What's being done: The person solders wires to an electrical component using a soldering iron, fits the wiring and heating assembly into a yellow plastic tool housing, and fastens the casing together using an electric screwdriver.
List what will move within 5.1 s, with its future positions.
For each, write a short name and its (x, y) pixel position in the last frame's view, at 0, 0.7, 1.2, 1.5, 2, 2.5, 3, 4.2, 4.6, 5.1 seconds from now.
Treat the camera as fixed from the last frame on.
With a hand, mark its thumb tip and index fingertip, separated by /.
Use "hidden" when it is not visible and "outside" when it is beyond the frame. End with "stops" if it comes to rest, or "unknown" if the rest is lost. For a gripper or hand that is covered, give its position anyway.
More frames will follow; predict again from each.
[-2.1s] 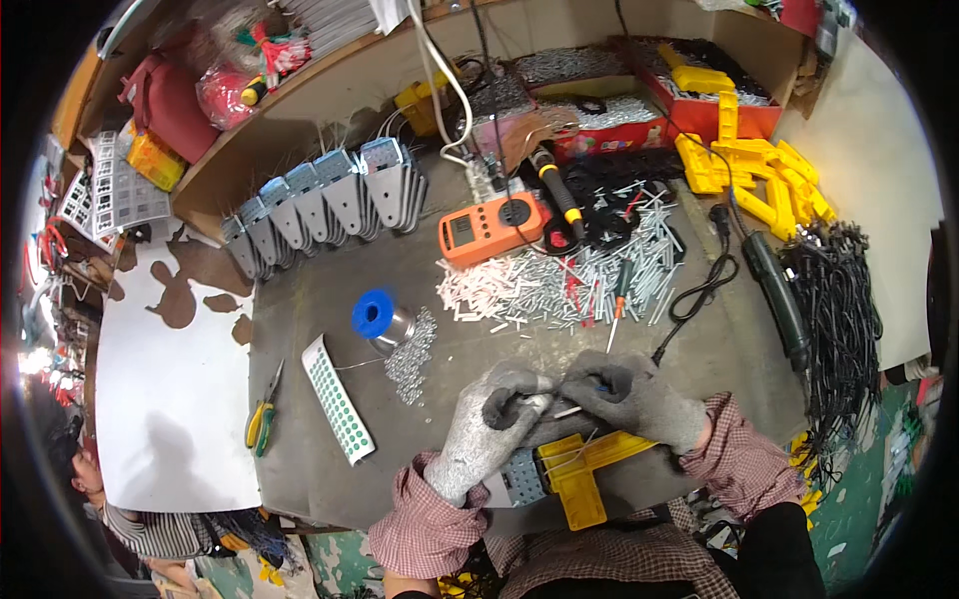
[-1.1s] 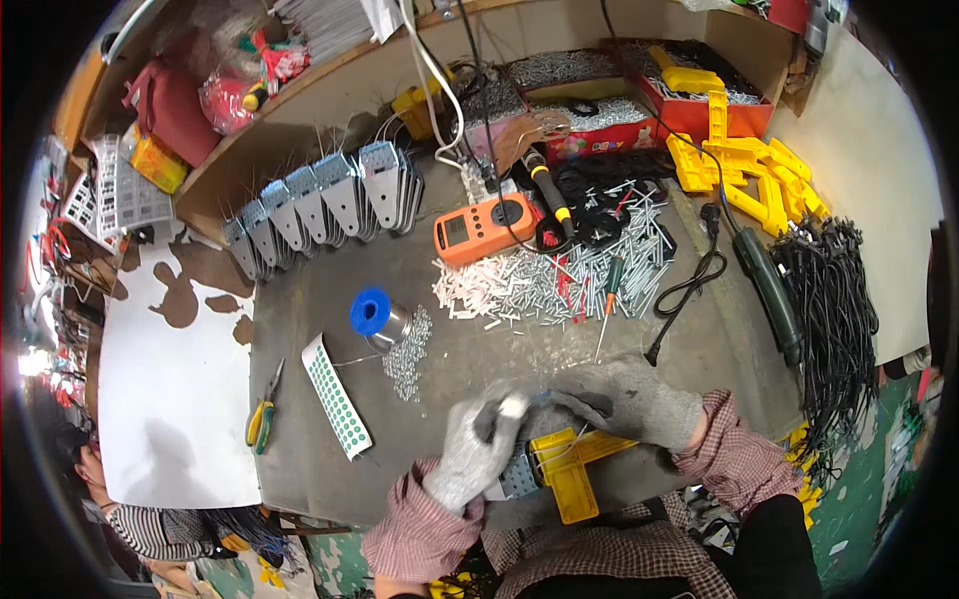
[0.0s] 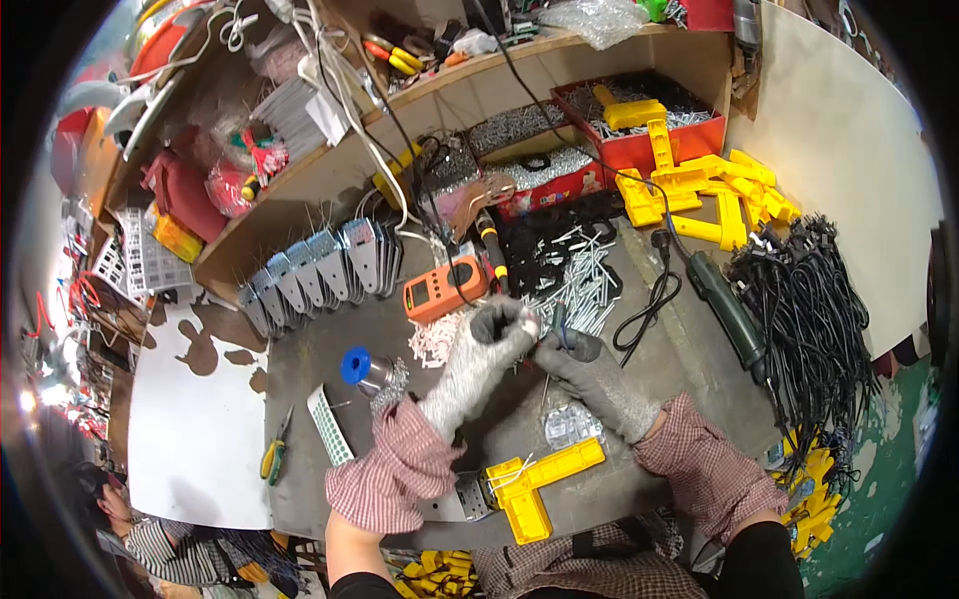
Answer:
yellow housing half with metal heating plate: (512, 487) (512, 487) (512, 487) (531, 478) (523, 482) (513, 488) stops
black power cord with plug: (641, 320) (611, 336) (601, 345) (608, 341) (604, 347) (605, 348) (589, 360) (570, 370) (563, 376) (586, 361)
left hand: (525, 316)/(524, 311) (508, 419)/(508, 409) (479, 437)/(482, 428) (531, 495)/(526, 474) (522, 463)/(515, 450) (514, 459)/(500, 436) (509, 457)/(494, 427) (510, 467)/(493, 434) (516, 469)/(494, 414) (531, 472)/(538, 438)
right hand: (545, 351)/(544, 356) (515, 408)/(521, 393) (531, 445)/(533, 426) (546, 462)/(536, 444) (529, 432)/(543, 436) (533, 420)/(535, 414) (517, 441)/(521, 437) (524, 454)/(523, 448) (541, 459)/(531, 456) (538, 462)/(533, 440)

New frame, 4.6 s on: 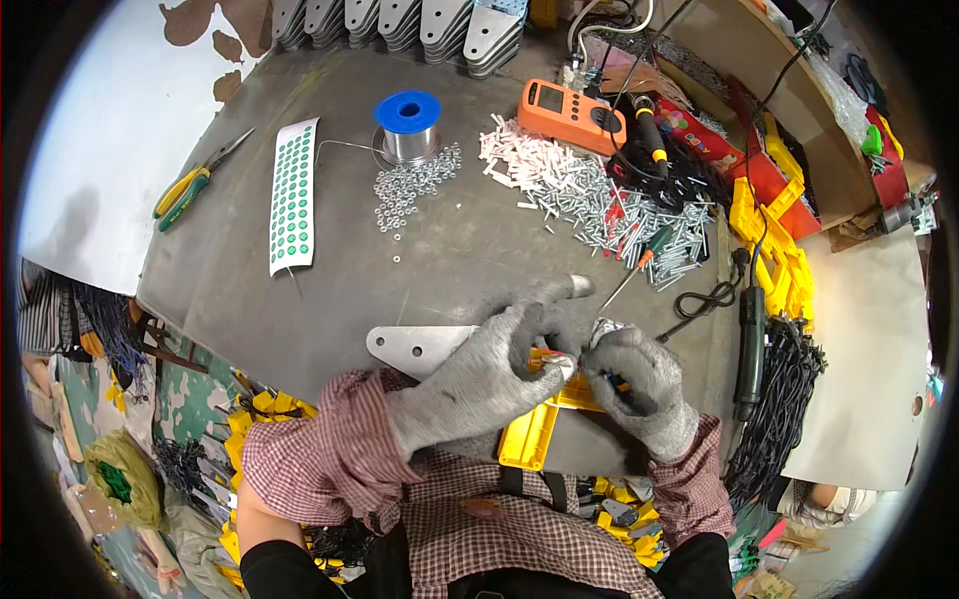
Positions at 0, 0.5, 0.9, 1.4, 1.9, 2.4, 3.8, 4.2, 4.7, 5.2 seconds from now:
yellow housing half with metal heating plate: (542, 401) (542, 401) (542, 401) (542, 401) (547, 383) stops
left hand: (569, 370)/(580, 288) (568, 380)/(630, 349) (576, 361)/(595, 293) (554, 356)/(589, 285) (509, 382)/(546, 358) (519, 414)/(549, 389) (562, 376)/(556, 343) (548, 384)/(563, 365) (554, 387)/(567, 356) (559, 379)/(585, 352)
right hand: (588, 370)/(588, 362) (580, 372)/(585, 343) (589, 365)/(583, 349) (587, 361)/(587, 331) (577, 341)/(571, 336) (631, 367)/(611, 343) (578, 369)/(574, 352) (578, 370)/(572, 355) (576, 375)/(570, 361) (581, 382)/(585, 354)

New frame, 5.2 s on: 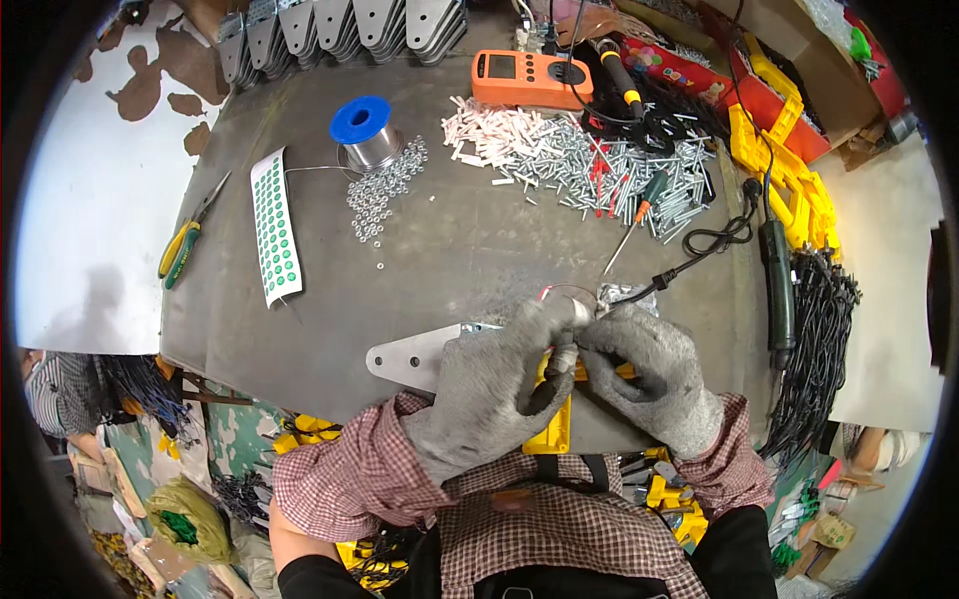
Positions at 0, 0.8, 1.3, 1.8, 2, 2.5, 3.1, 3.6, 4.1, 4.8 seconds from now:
black power cord with plug: (709, 241) (729, 239) (749, 264) stops
black and yellow soldering iron: (620, 76) (620, 76) (620, 76) (620, 76) (620, 76) (697, 156) (630, 187) (632, 181) (674, 208) (647, 222)
sheet of green dot stickers: (276, 228) (276, 228) (276, 228) (253, 219) (267, 223) (286, 220) stops
left hand: (563, 361)/(583, 329) (540, 339)/(563, 295) (546, 330)/(553, 297) (281, 332)/(298, 294) (313, 313)/(333, 279) (502, 290)/(524, 277) (519, 294)/(535, 278) (524, 313)/(545, 282) (543, 381)/(564, 320) (549, 378)/(574, 324)
right hand: (588, 360)/(586, 330) (570, 345)/(557, 312) (553, 357)/(546, 319) (750, 259)/(757, 214) (656, 137)/(649, 82) (723, 113)/(691, 120) (644, 143)/(620, 167) (648, 140)/(626, 162) (680, 142)/(656, 170) (635, 216)/(626, 163)

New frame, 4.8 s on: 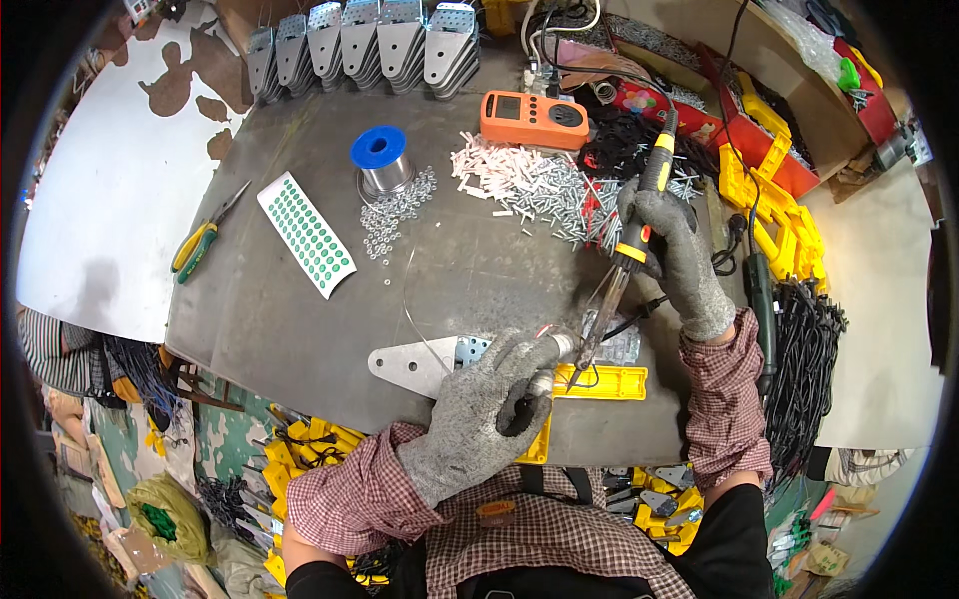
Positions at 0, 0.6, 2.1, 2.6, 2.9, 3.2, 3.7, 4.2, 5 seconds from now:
yellow housing half with metal heating plate: (557, 382) (557, 382) (510, 374) (512, 374) (519, 371) (551, 379) (551, 379) (538, 379) (530, 379)
black power cord with plug: (653, 305) (653, 305) (653, 305) (653, 305) (653, 305) (653, 305) (719, 259) (698, 255) (710, 254)
black and yellow soldering iron: (631, 252) (729, 171) (651, 144) (675, 139) (686, 150) (674, 148) (617, 117) stops
left hand: (536, 389)/(560, 339) (526, 396)/(548, 377) (484, 422)/(474, 338) (484, 420)/(474, 338) (482, 418)/(468, 329) (500, 404)/(489, 325) (587, 343)/(589, 321) (521, 386)/(526, 355) (504, 390)/(512, 368)
right hand: (621, 247)/(615, 199) (750, 167)/(723, 166) (667, 207)/(654, 177) (692, 164)/(695, 154) (697, 170)/(695, 175) (675, 176)/(685, 166) (631, 295)/(626, 264) (583, 369)/(574, 356) (552, 346)/(548, 329)

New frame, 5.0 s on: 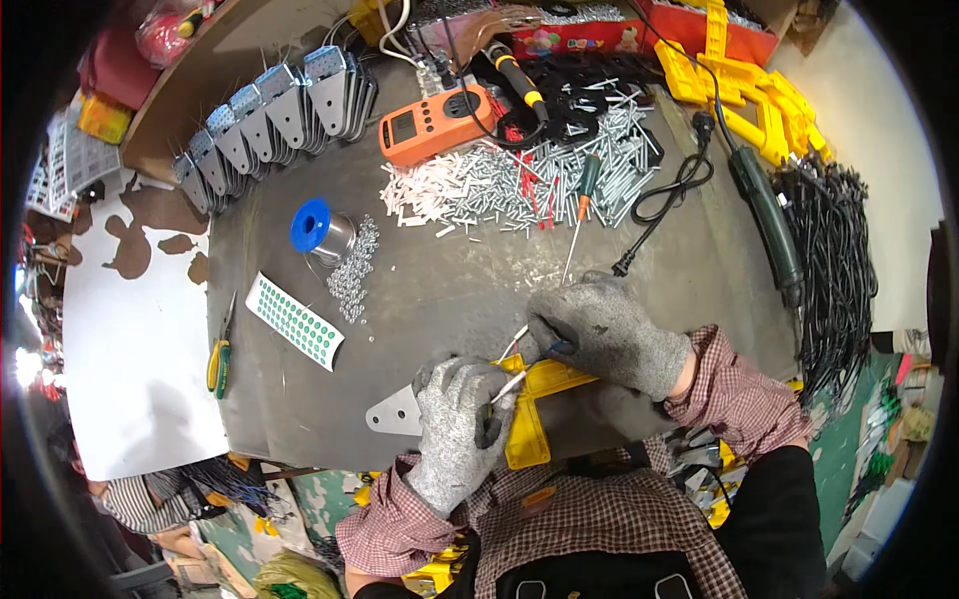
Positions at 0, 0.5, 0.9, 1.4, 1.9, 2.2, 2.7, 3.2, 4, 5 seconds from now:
yellow housing half with metal heating plate: (520, 389) (500, 382) (505, 371) (517, 366) (526, 418) (526, 418) (526, 418) (512, 357) (514, 360) (492, 356)
black power cord with plug: (664, 196) (610, 258) (610, 258) (610, 258) (610, 258) (610, 258) (664, 209) (708, 258) (692, 261) (702, 231)
green and orange screwdriver: (584, 201) (580, 205) (600, 240) (583, 358) (548, 354) (549, 286) (546, 188) stops
left hand: (511, 397)/(509, 377) (513, 425)/(510, 388) (515, 420)/(516, 392) (541, 423)/(540, 387) (520, 422)/(496, 355) (577, 367)/(534, 232) (568, 364)/(543, 328) (524, 411)/(530, 383) (539, 425)/(541, 384) (543, 437)/(523, 399)
right hand: (549, 335)/(541, 319) (609, 237)/(579, 204) (641, 248)/(610, 223) (547, 388)/(549, 362) (522, 382)/(517, 362) (525, 325)/(513, 299) (646, 292)/(639, 258) (644, 333)/(624, 314) (558, 369)/(527, 355) (595, 223)/(568, 200)

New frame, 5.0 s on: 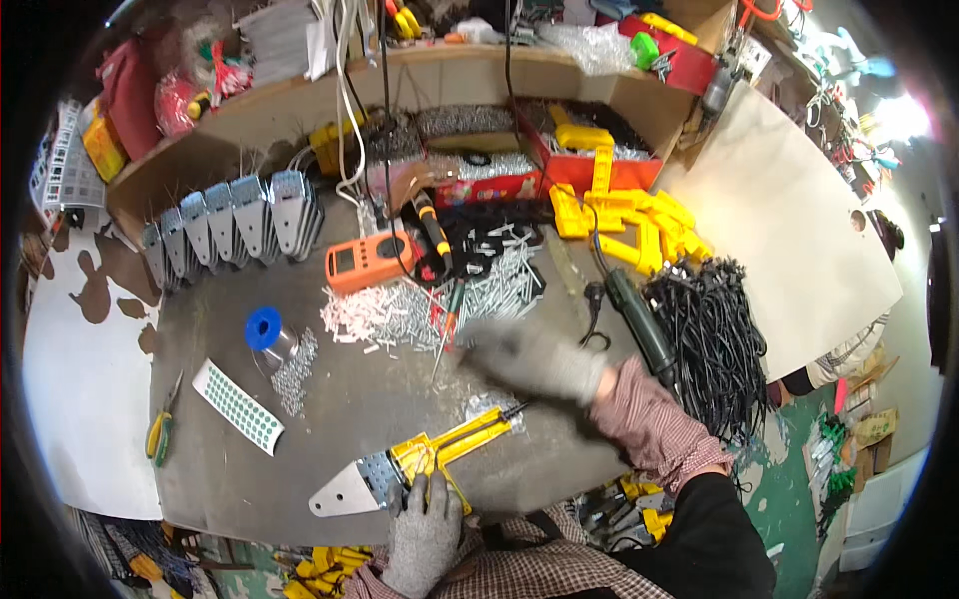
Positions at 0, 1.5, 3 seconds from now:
yellow housing cover half: hidden (475, 458) (441, 448)
left hand: (464, 522)/(443, 489) (473, 531)/(470, 503) (393, 328)/(385, 315)
right hand: (496, 345)/(475, 328) (473, 462)/(454, 428) (424, 308)/(420, 284)

